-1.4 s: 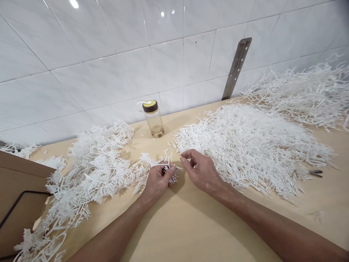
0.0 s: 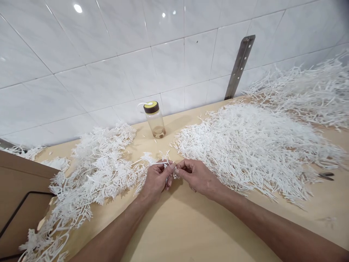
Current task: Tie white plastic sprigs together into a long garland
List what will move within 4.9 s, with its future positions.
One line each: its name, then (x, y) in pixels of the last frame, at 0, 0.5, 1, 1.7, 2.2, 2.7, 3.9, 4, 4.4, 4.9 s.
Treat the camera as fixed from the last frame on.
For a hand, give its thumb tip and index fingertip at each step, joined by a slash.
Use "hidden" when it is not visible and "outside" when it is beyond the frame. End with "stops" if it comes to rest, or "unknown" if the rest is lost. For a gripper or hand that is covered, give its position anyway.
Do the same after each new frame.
left hand: (177, 163)/(175, 169) (177, 164)/(174, 171) (178, 164)/(171, 176) (172, 160)/(168, 170) (176, 163)/(173, 173) (175, 165)/(171, 176) stops
right hand: (175, 168)/(177, 175) (176, 169)/(180, 175) (180, 171)/(181, 178) (195, 154)/(191, 153) (177, 169)/(176, 174) (178, 172)/(181, 174) (177, 172)/(177, 175) (178, 172)/(177, 175) (179, 171)/(179, 176) (178, 175)/(180, 177)

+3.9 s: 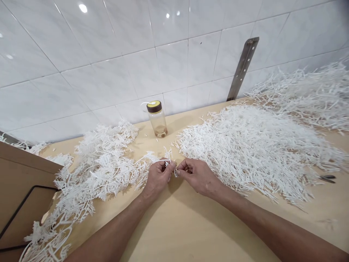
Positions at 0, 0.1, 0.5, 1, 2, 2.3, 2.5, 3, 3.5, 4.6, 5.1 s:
white plastic sprig branch: (172, 167) (172, 167) (171, 167) (171, 167) (169, 165) (170, 166) (171, 165) (170, 166) (163, 162) (167, 163) (168, 160)
left hand: (178, 162)/(173, 173) (179, 163)/(174, 174) (178, 163)/(173, 176) (177, 164)/(172, 175) (175, 161)/(171, 170) (176, 163)/(171, 174) (177, 164)/(172, 175) (177, 164)/(172, 175) (170, 159)/(167, 170) (175, 163)/(169, 175) (174, 161)/(172, 168)
right hand: (178, 170)/(178, 174) (179, 170)/(178, 173) (180, 170)/(180, 174) (180, 173)/(181, 176) (179, 168)/(178, 171) (178, 172)/(179, 177) (178, 173)/(180, 177) (179, 177)/(179, 178) (176, 180)/(177, 181) (177, 176)/(177, 182) (181, 168)/(182, 172)

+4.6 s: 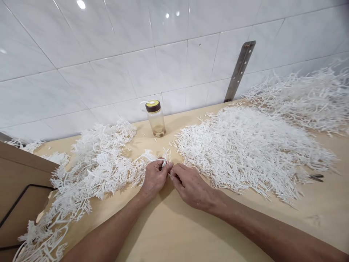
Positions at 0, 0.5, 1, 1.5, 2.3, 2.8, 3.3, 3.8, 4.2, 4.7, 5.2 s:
white plastic sprig branch: (165, 162) (165, 160) (175, 164) (181, 168) (180, 174) (179, 171) (181, 172) (178, 169) (179, 170) (175, 172) (173, 170)
left hand: (173, 162)/(167, 174) (172, 160)/(170, 167) (180, 165)/(182, 173) (185, 169)/(185, 176) (183, 167)/(182, 170) (182, 166)/(176, 170) (184, 171)/(183, 176) (182, 172)/(183, 178) (184, 174)/(184, 167) (183, 166)/(178, 172) (176, 164)/(173, 169)
right hand: (175, 175)/(174, 181) (179, 167)/(180, 171) (188, 155)/(186, 155) (183, 161)/(187, 167) (181, 161)/(183, 165) (180, 162)/(183, 164) (181, 162)/(183, 164) (182, 166)/(178, 163) (183, 169)/(178, 166) (183, 173)/(175, 166) (179, 164)/(180, 164)

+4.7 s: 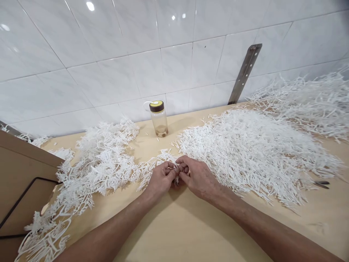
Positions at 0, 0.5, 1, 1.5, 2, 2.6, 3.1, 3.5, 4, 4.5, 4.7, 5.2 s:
left hand: (185, 166)/(179, 172) (178, 164)/(175, 169) (175, 167)/(175, 172) (180, 164)/(174, 169) (182, 166)/(175, 170) (183, 168)/(176, 176) (179, 166)/(174, 167) (180, 169)/(174, 172) (180, 167)/(175, 173) (180, 168)/(171, 176) stops
right hand: (184, 173)/(176, 166) (180, 164)/(182, 165) (180, 168)/(180, 172) (181, 164)/(179, 162) (185, 170)/(182, 173) (184, 167)/(181, 171) (183, 161)/(186, 168) (180, 166)/(180, 170) (183, 165)/(180, 169) (183, 166)/(179, 169) (183, 167)/(178, 170) (199, 151)/(196, 153)

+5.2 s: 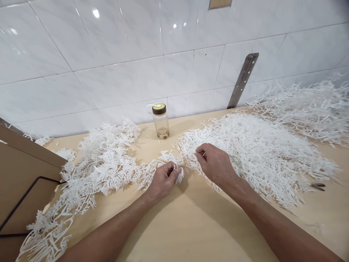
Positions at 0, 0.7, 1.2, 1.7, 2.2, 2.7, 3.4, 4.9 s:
right hand: (200, 153)/(197, 155) (181, 168)/(181, 172) (185, 166)/(182, 171) (188, 160)/(188, 163) (181, 170)/(181, 173) (185, 171)/(184, 174) (195, 159)/(193, 162) (184, 170)/(183, 174)

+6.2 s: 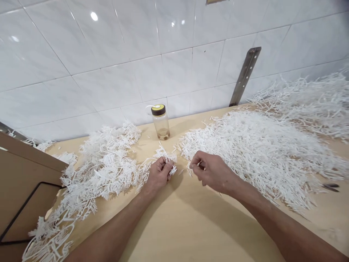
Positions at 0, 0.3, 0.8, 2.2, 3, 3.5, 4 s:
left hand: (176, 161)/(170, 168) (178, 162)/(170, 167) (180, 164)/(174, 170) (181, 165)/(174, 172) (182, 165)/(175, 178) (177, 166)/(170, 176) (180, 167)/(176, 179)
right hand: (194, 169)/(194, 171) (190, 164)/(190, 169) (182, 172)/(182, 176) (183, 172)/(182, 174) (187, 168)/(185, 171) (192, 163)/(192, 167) (186, 166)/(184, 168)

